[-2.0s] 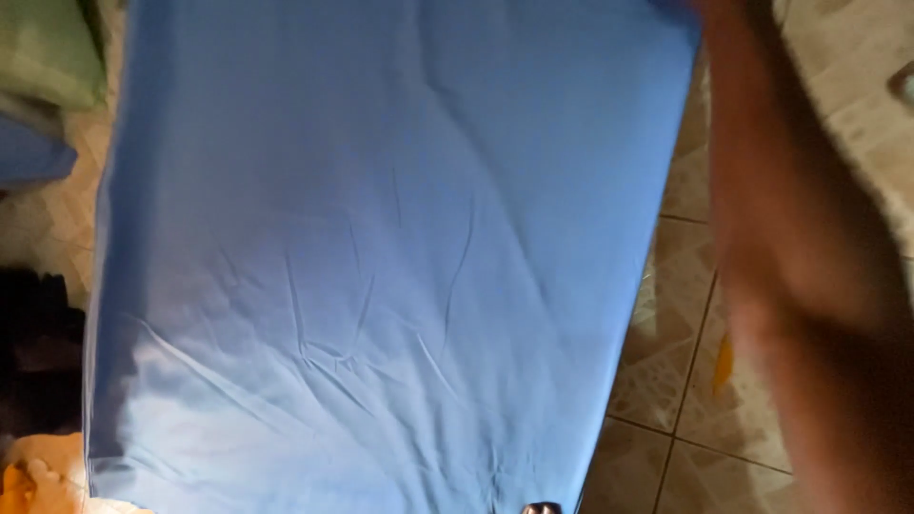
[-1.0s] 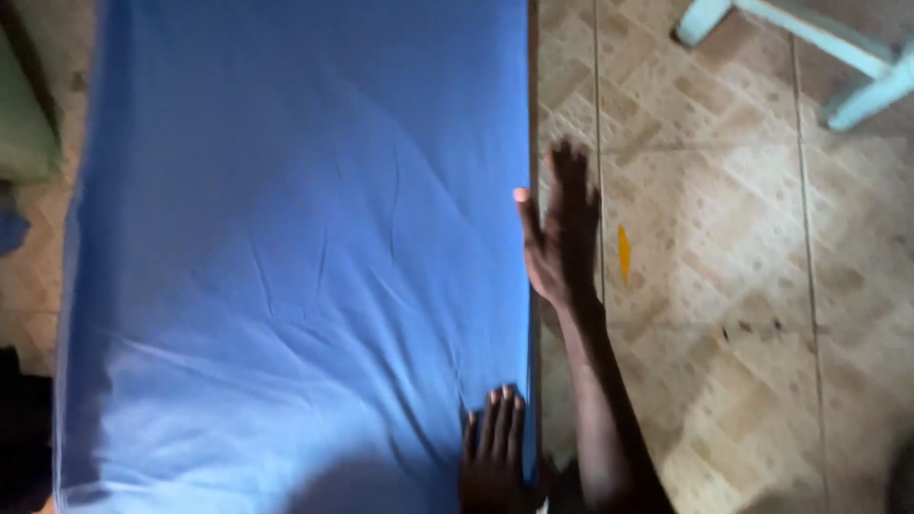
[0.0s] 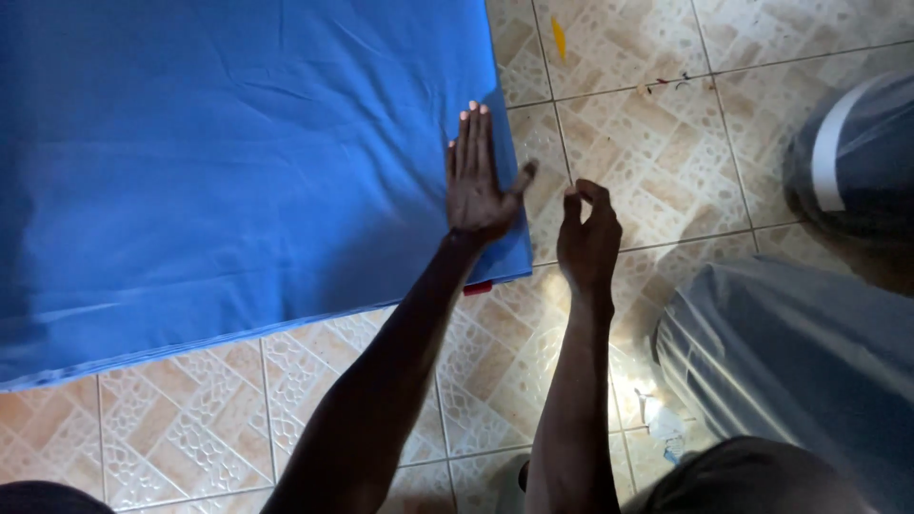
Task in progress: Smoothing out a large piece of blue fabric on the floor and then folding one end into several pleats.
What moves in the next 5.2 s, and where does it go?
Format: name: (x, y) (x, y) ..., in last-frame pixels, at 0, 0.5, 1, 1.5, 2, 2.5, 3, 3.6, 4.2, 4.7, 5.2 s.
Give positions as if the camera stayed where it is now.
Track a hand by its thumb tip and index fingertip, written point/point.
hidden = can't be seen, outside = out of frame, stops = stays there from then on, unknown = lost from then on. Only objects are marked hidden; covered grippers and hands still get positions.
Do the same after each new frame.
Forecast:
layered blue fabric: (243, 128) (243, 128) (258, 103) (271, 76) (271, 76) (308, 55) (336, 71) (342, 74) (295, 52) (273, 112) (257, 105)
left hand: (526, 165)/(478, 110) (105, 242)/(37, 239) (89, 252)/(34, 240) (457, 294)/(456, 253) (412, 277)/(416, 232) (450, 302)/(445, 234) (450, 275)/(448, 236) (511, 225)/(507, 209) (502, 219)/(495, 207) (455, 213)/(448, 196) (458, 226)/(454, 204)
right hand: (569, 185)/(578, 177) (470, 211)/(519, 179) (484, 206)/(537, 176) (484, 323)/(492, 308) (488, 197)/(515, 173) (517, 295)/(516, 283) (498, 295)/(498, 280) (513, 272)/(537, 246) (506, 254)/(518, 238) (509, 268)/(502, 254) (455, 242)/(477, 228)

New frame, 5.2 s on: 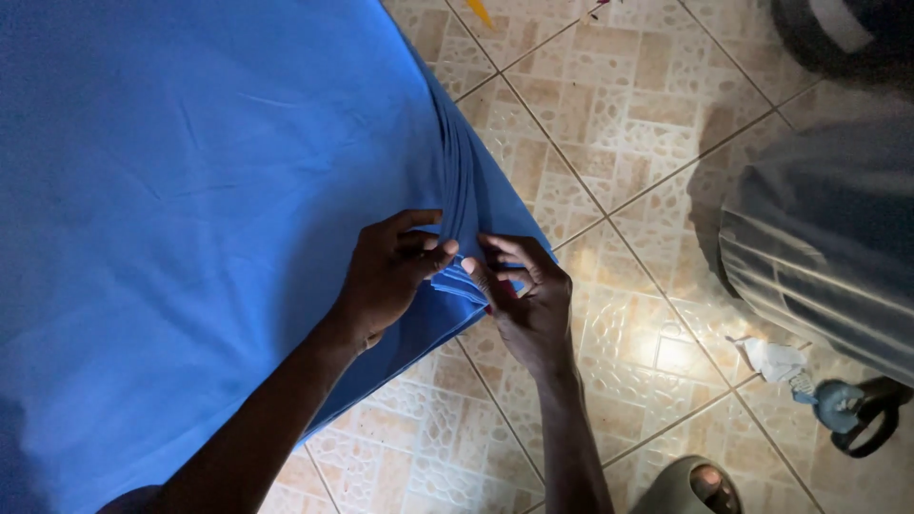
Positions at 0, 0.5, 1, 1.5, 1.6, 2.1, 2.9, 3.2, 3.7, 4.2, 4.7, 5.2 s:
layered blue fabric: (207, 207) (190, 201) (178, 194) (182, 202) (182, 201) (179, 206) (173, 212) (169, 212) (168, 212) (167, 211) (170, 207) (315, 150)
left hand: (458, 241)/(444, 219) (462, 249)/(447, 222) (464, 248)/(449, 231) (454, 253)/(446, 205) (454, 253)/(449, 212) (464, 253)/(443, 223) (461, 260)/(445, 227) (475, 254)/(465, 229) (475, 247)/(469, 236) (477, 247)/(467, 237) (475, 239)/(474, 235) (510, 262)/(510, 245)
right hand: (462, 262)/(479, 235) (461, 267)/(485, 232) (481, 260)/(511, 212) (503, 253)/(517, 207) (498, 251)/(514, 209) (481, 252)/(488, 229) (523, 251)/(524, 239) (482, 258)/(487, 238) (471, 262)/(478, 241) (515, 261)/(519, 230) (506, 257)/(522, 230) (570, 268)/(571, 256)

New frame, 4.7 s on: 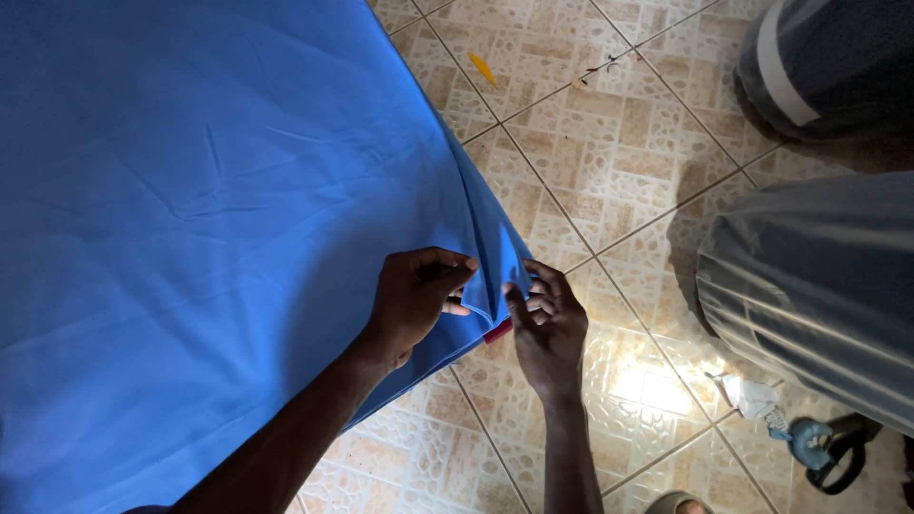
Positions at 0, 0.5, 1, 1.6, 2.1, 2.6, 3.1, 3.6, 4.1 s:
layered blue fabric: (207, 221) (343, 179) (343, 179) (343, 179) (322, 170) (326, 161) (331, 166) (253, 134) (298, 167)
red fabric strip: (497, 331) (497, 331) (497, 331) (497, 331) (497, 331) (497, 331) (497, 331) (443, 331) (449, 331)
left hand: (478, 268)/(477, 265) (510, 290)/(510, 275) (508, 308)/(512, 291) (514, 306)/(517, 284) (527, 275)/(525, 254) (531, 291)/(513, 264) (552, 260)/(544, 257) (511, 285)/(502, 273) (505, 303)/(499, 281)
right hand: (505, 286)/(520, 263) (562, 301)/(563, 291) (548, 316)/(543, 301) (511, 255)/(505, 210) (537, 310)/(527, 299) (525, 308)/(517, 295) (505, 329)/(503, 288) (514, 299)/(516, 302) (496, 297)/(509, 286)

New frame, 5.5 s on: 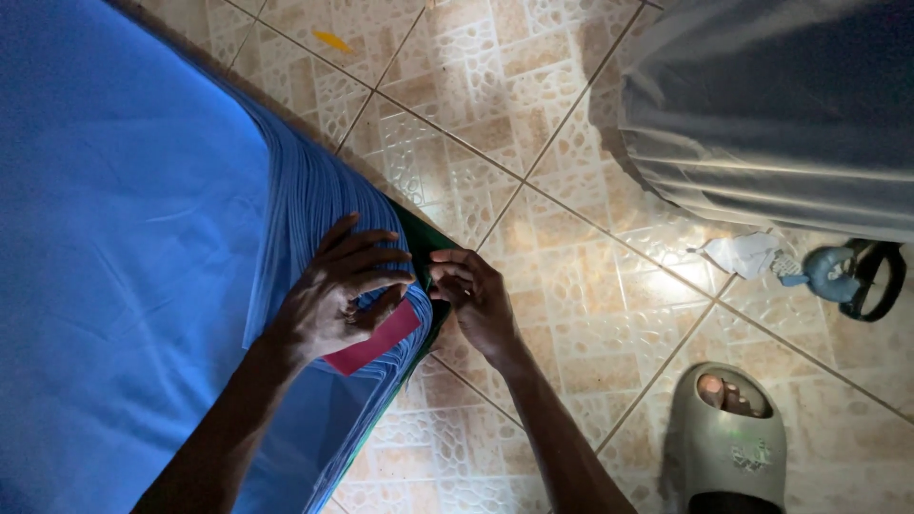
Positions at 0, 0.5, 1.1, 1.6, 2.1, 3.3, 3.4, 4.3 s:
layered blue fabric: (164, 257) (162, 265) (157, 267) (163, 270) (165, 277) (155, 279) stops
red fabric strip: (374, 341) (372, 344) (370, 348) (376, 350) (372, 347) (357, 350) (355, 350) (347, 350)
right hand: (434, 272)/(433, 255) (423, 267)/(417, 255) (410, 267)/(417, 249) (418, 271)/(418, 245) (426, 259)/(415, 254) (417, 261)/(410, 257) (407, 260)/(406, 258) (423, 271)/(416, 266)

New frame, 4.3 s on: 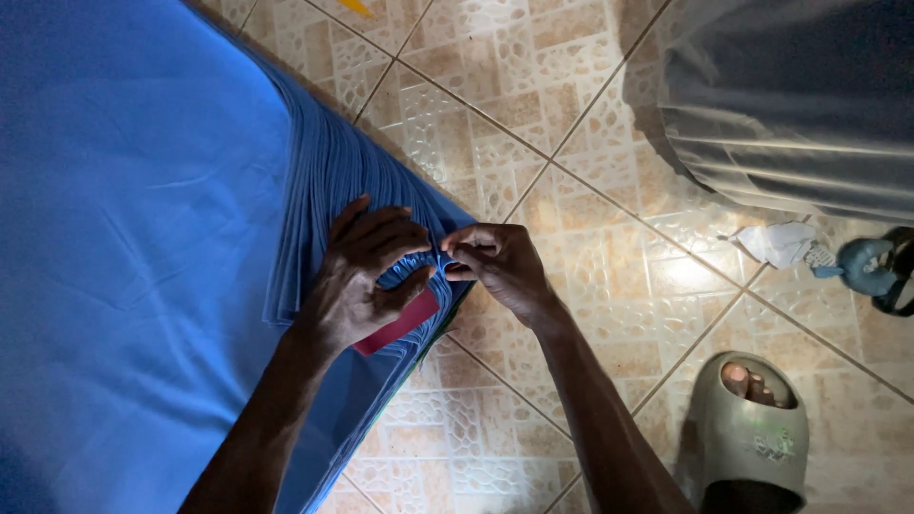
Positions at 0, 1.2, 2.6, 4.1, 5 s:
layered blue fabric: (179, 250) (177, 253) (170, 257) (173, 262) (163, 265)
left hand: (437, 269)/(432, 249) (426, 266)/(434, 243) (429, 272)/(431, 249) (420, 263)/(417, 244) (421, 264)/(412, 247)
right hand: (447, 249)/(440, 243) (474, 254)/(467, 218) (434, 252)/(435, 249) (449, 243)/(445, 228) (417, 240)/(422, 239)

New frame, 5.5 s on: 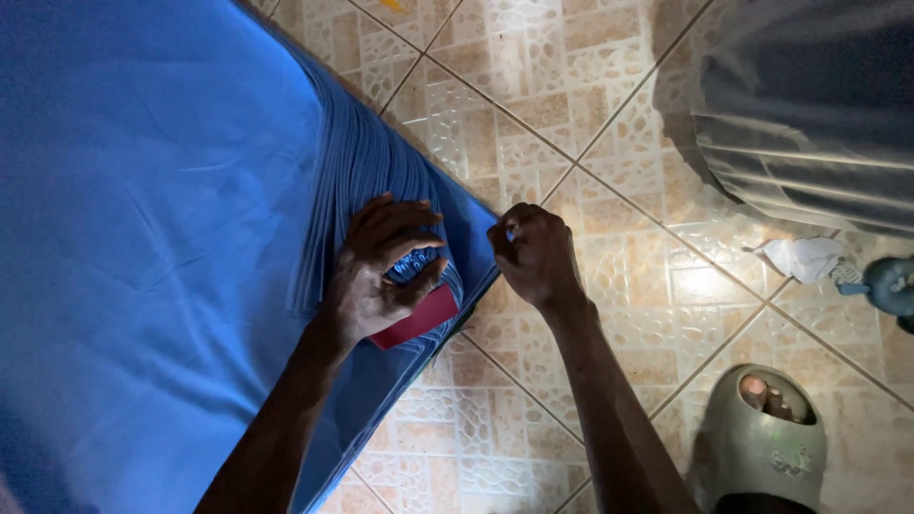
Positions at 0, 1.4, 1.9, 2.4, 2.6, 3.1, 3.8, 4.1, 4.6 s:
layered blue fabric: (186, 250) (189, 251) (183, 255) (183, 259) (181, 255) (186, 259) (175, 265) stops
left hand: (446, 262)/(443, 249) (433, 260)/(443, 233) (432, 257)/(442, 222) (435, 261)/(438, 237) (434, 264)/(430, 239) (425, 259)/(426, 246) (424, 267)/(426, 233) (418, 261)/(419, 237) (417, 256)/(412, 253)
right hand: (494, 227)/(496, 239) (443, 234)/(437, 230) (440, 249)/(449, 217) (453, 233)/(456, 220) (432, 235)/(443, 224) (432, 242)/(445, 229) (420, 240)/(431, 232) (425, 233)/(428, 233) (426, 234)/(430, 237)

